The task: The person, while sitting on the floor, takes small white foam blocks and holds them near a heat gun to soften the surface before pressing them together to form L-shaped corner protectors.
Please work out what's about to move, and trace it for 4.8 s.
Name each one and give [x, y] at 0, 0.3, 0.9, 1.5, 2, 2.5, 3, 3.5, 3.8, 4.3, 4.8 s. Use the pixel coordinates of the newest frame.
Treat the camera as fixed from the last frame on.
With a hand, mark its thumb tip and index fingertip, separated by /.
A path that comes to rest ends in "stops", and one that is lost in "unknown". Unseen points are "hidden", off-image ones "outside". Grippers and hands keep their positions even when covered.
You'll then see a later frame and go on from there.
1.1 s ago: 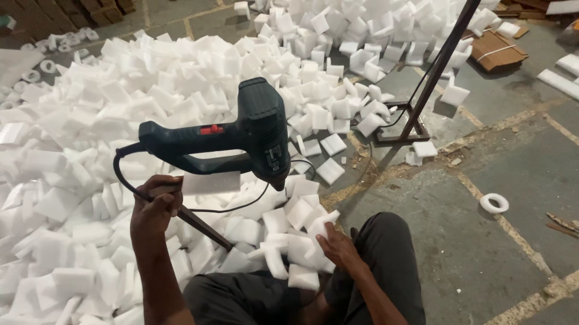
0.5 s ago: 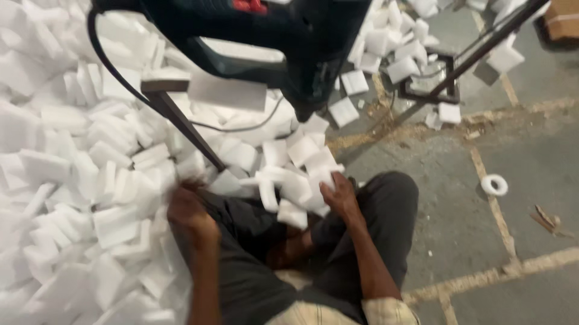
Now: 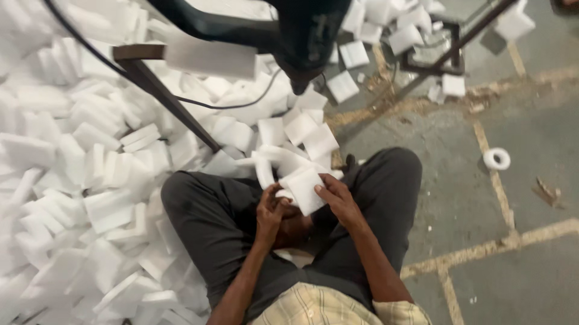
white foam L-shaped piece: [303, 190] [298, 187] [345, 162] [333, 162] [332, 164] [328, 169] [319, 193] [328, 195] [326, 192] [323, 180] [320, 137]
small white foam block: [289, 189] [289, 189] [289, 189] [289, 189] [287, 188] [294, 190] [292, 195] [301, 201] [300, 196] [296, 186] [290, 144]
small white foam block: [262, 170] [262, 170] [262, 170] [257, 172] [237, 149] stops
left hand: [288, 201]/[279, 185] [291, 197]/[279, 173] [260, 188]/[249, 182] [251, 184]/[239, 168] [294, 187]/[277, 173] [306, 192]/[288, 185] [288, 194]/[290, 171] [304, 204]/[300, 172] [301, 197]/[296, 168] [274, 189]/[288, 156] [252, 148]/[281, 113]
right hand: [316, 185]/[312, 179] [310, 190]/[305, 181] [359, 158]/[349, 154] [343, 158]/[339, 156] [343, 158]/[338, 157] [336, 163]/[343, 150] [330, 198]/[327, 185] [341, 193]/[348, 169] [341, 189]/[347, 168] [339, 174]/[344, 151] [337, 132]/[344, 107]

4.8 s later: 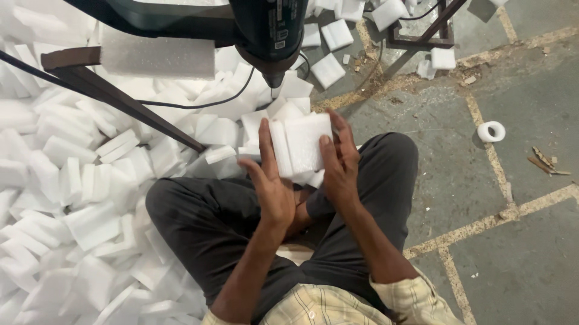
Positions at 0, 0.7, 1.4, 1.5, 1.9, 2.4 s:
white foam L-shaped piece: [308, 144] [299, 104] [274, 134] [273, 125] [295, 153] [317, 184]
small white foam block: [280, 149] [278, 111] [274, 142] [274, 146] [272, 162] [291, 187]
left hand: [236, 162]/[265, 122] [252, 112]/[266, 82] [228, 171]/[238, 135] [226, 165]/[237, 127] [263, 166]/[255, 145] [304, 212]/[282, 167]
right hand: [325, 137]/[330, 110] [315, 99]/[317, 78] [283, 120]/[299, 85] [286, 111]/[302, 78] [306, 146]/[312, 119] [343, 192]/[338, 160]

